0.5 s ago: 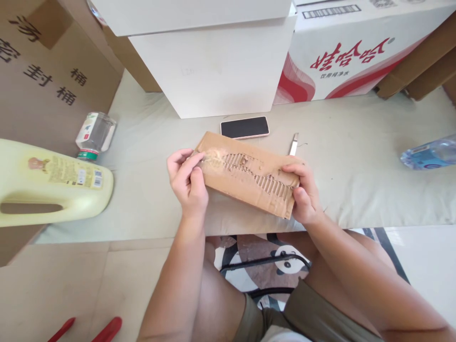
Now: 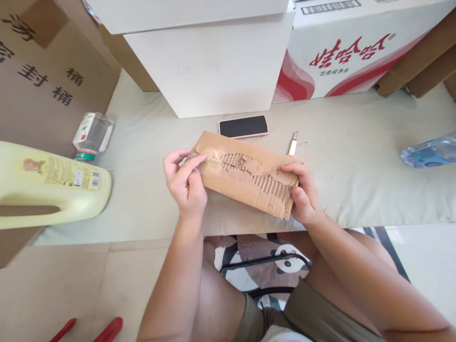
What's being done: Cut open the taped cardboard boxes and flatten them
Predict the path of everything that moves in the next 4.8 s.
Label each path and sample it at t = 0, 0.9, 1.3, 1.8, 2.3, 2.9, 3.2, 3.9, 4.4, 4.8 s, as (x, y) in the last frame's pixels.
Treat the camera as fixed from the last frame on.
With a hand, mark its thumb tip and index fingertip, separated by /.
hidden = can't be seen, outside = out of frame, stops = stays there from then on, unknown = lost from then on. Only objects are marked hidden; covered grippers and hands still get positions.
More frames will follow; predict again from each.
small taped cardboard box: (246, 175) (246, 174) (246, 174) (246, 174) (243, 175) (225, 162) (235, 144) (260, 154) (223, 183) (226, 183)
left hand: (191, 169)/(207, 158) (191, 168)/(208, 157) (192, 169)/(208, 157) (191, 169)/(207, 156) (187, 166)/(200, 155) (163, 164)/(170, 153) (192, 161)/(199, 162) (225, 176)/(223, 195) (181, 164)/(173, 143) (193, 163)/(181, 151)

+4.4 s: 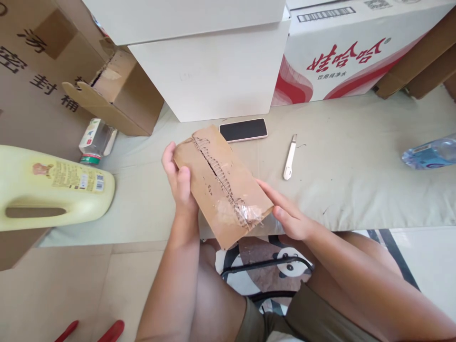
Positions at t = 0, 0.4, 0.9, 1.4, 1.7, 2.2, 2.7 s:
white utility knife: (290, 158) (290, 156) (299, 173) (319, 279) (307, 277) (305, 275) (295, 265)
left hand: (181, 167)/(174, 146) (193, 166)/(181, 154) (194, 167)/(185, 154) stops
right hand: (272, 208)/(251, 179) (280, 179)/(282, 168) (298, 177)/(283, 163) (301, 257)/(290, 279) (292, 256)/(279, 271) (294, 255)/(279, 270) (283, 247)/(270, 260)

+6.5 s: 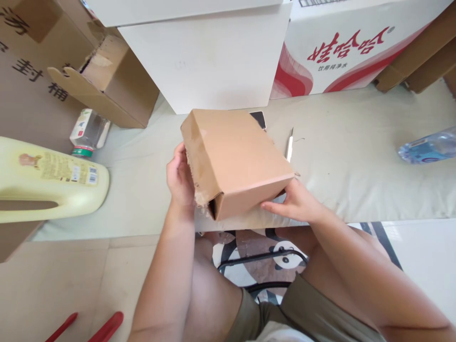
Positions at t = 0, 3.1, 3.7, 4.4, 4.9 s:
small taped cardboard box: (235, 161) (214, 146) (220, 140) (384, 85) outside
left hand: (177, 152)/(190, 146) (149, 143)/(180, 138) (157, 145)/(174, 141) (124, 157)/(163, 148) (143, 146)/(182, 143)
right hand: (258, 205)/(257, 176) (290, 160)/(300, 144) (278, 163)/(284, 172) unknown

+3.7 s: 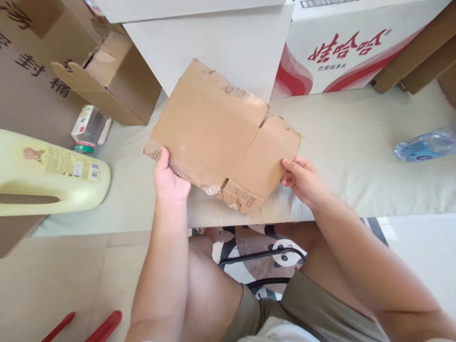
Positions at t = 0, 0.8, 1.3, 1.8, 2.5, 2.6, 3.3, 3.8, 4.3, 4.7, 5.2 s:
small taped cardboard box: (222, 138) (381, 85) outside (429, 79) stops
cardboard box with raised tabs: (116, 81) (116, 81) (116, 81) (116, 81) (116, 81) (116, 81) (159, 132) (225, 177) (238, 171) (236, 171) (231, 181)
left hand: (161, 141)/(177, 138) (129, 151)/(167, 144) (148, 141)/(186, 139) (144, 144)/(178, 141) (85, 173)/(93, 170) (82, 174)/(88, 171) (58, 193)/(72, 194) (149, 147)/(159, 138) (178, 143)/(193, 132) (156, 156)/(166, 167) (165, 159)/(177, 161)

